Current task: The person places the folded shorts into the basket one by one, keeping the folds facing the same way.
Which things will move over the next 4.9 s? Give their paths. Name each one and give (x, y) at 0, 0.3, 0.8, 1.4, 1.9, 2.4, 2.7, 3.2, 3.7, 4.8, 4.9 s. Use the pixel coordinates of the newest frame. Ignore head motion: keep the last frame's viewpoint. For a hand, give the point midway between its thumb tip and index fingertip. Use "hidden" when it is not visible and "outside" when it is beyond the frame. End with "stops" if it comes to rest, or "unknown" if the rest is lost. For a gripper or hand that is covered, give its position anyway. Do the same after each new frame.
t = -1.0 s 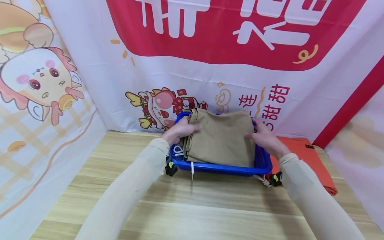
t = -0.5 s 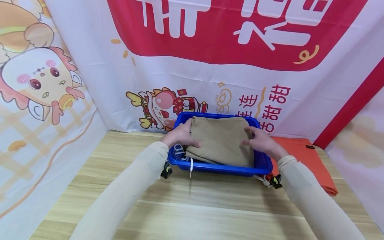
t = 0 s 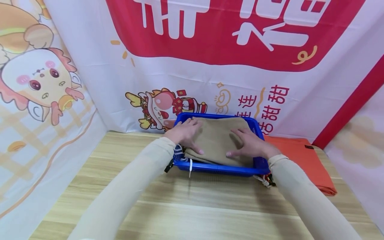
left hand: (200, 137) (196, 145) (199, 138) (195, 145) unknown
right hand: (226, 141) (224, 148) (225, 144) (227, 149) (225, 152) (225, 151) (226, 150) (233, 149) (243, 155) (268, 168) (268, 169)

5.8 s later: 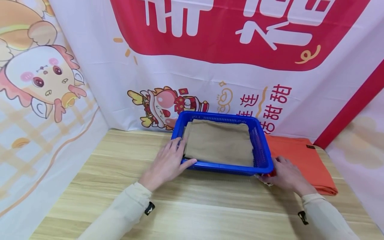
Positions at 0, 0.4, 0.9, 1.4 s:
folded orange shorts: (299, 163) (298, 163) (299, 171) (302, 183)
left hand: (188, 148) (189, 149) (193, 154) (209, 170)
right hand: (259, 170) (259, 171) (261, 179) (263, 196)

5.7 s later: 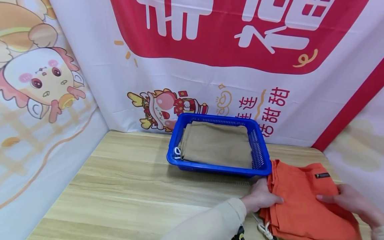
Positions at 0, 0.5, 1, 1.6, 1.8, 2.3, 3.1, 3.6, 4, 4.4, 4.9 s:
folded orange shorts: (308, 201) (313, 200) (311, 192) (300, 180) (292, 176) (273, 165) (251, 152) (244, 127) (244, 104) (236, 113) (227, 131)
left hand: (274, 188) (282, 189) (282, 180) (267, 166) (258, 161) (236, 150) (209, 138) (201, 115) (202, 96) (200, 103) (198, 120)

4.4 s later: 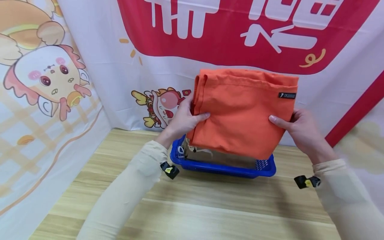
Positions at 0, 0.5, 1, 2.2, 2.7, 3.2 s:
folded orange shorts: (241, 113) (231, 131) (226, 139) (224, 141) (222, 143) hidden
left hand: (205, 103) (202, 119) (200, 128) (207, 134) (201, 142) unknown
right hand: (267, 113) (254, 126) (250, 134) (232, 139) (233, 146) unknown

